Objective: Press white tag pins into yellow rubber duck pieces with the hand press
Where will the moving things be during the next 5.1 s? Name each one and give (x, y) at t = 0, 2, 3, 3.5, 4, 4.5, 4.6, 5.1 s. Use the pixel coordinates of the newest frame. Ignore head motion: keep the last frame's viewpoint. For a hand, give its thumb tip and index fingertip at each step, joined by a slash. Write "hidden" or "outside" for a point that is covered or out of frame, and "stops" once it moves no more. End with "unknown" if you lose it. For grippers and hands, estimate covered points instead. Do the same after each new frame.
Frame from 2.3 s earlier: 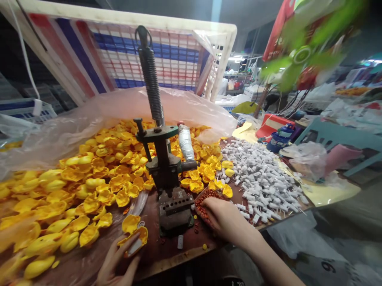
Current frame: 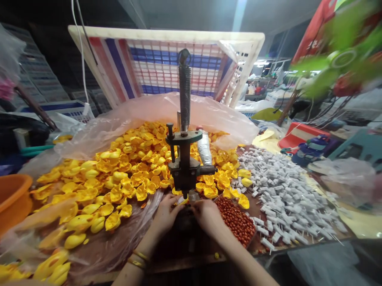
yellow duck shell piece: hidden hidden (181, 225) (182, 228) (188, 215) (166, 208) (166, 206) (177, 204)
white tag pin: hidden hidden (200, 219) (194, 241) (177, 226) (165, 217) (164, 212) (174, 211)
left hand: (184, 202)/(186, 197) (149, 198)/(146, 190) (180, 238)/(178, 220) (189, 239)/(177, 220) unknown
right hand: (194, 205)/(194, 210) (256, 155)/(251, 154) (197, 227)/(198, 216) (191, 246)/(188, 243) (187, 243)/(182, 243) (224, 210)/(222, 216) (221, 210)/(219, 212) (185, 215)/(185, 214)

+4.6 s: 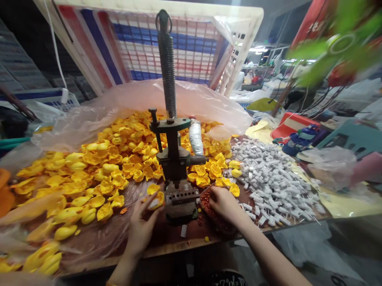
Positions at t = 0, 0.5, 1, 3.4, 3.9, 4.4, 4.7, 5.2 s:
yellow duck shell piece: (156, 197) (167, 195) (168, 189) hidden hidden hidden hidden hidden
white tag pin: (154, 203) (164, 202) (165, 194) hidden hidden hidden hidden hidden
left hand: (163, 206)/(158, 194) (168, 202)/(168, 199) (172, 197)/(173, 191) (131, 130)/(128, 129) unknown
right hand: (211, 199)/(209, 201) (175, 206)/(175, 204) (178, 197)/(174, 198) unknown

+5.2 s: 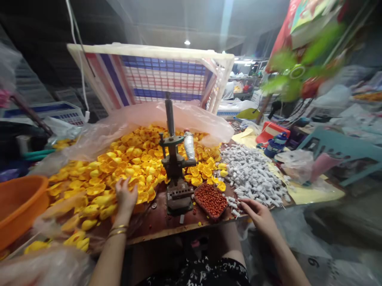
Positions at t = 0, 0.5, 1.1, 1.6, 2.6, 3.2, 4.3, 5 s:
yellow duck shell piece: hidden hidden (169, 204) (174, 209) (168, 196) (168, 195) (167, 191) (174, 187)
white tag pin: hidden hidden (186, 205) (180, 216) hidden hidden hidden hidden
left hand: (137, 182)/(132, 175) (128, 190)/(121, 187) (174, 210)/(165, 195) (171, 219)/(172, 212) (166, 198)/(167, 198) (166, 198)/(168, 196) (166, 194)/(169, 194) (176, 192)/(178, 189)
right hand: (242, 202)/(238, 201) (236, 176)/(235, 175) (185, 206)/(187, 210) (176, 215)/(179, 223) (193, 196)/(191, 196) (171, 200)/(174, 200) (171, 196)/(173, 194) (193, 128)/(190, 139)

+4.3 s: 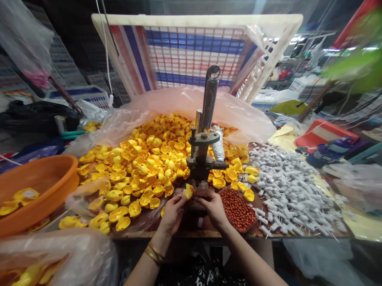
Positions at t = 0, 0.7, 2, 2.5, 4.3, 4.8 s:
yellow duck shell piece: (189, 191) (195, 187) (190, 204) (191, 252) hidden hidden
left hand: (189, 197)/(190, 195) (197, 192)/(199, 189) (190, 205)/(192, 202) (191, 251)/(194, 255) unknown
right hand: (193, 199)/(195, 196) (227, 121)/(219, 133) (222, 192)/(217, 184) (197, 255)/(192, 252) unknown

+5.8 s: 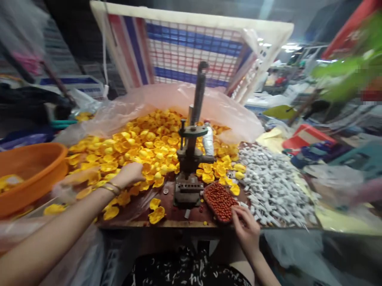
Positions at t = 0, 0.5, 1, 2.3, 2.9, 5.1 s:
yellow duck shell piece: hidden (172, 179) (185, 195) (182, 190) (180, 191) hidden
left hand: (146, 177)/(141, 175) (173, 172)/(174, 168) (177, 205)/(185, 184) (180, 194)/(181, 190) (179, 195)/(181, 192) (144, 210)/(143, 202)
right hand: (234, 213)/(231, 210) (248, 178)/(247, 177) (187, 206)/(183, 205) (186, 197)/(186, 196) (186, 195)/(184, 195) (235, 184)/(234, 178)

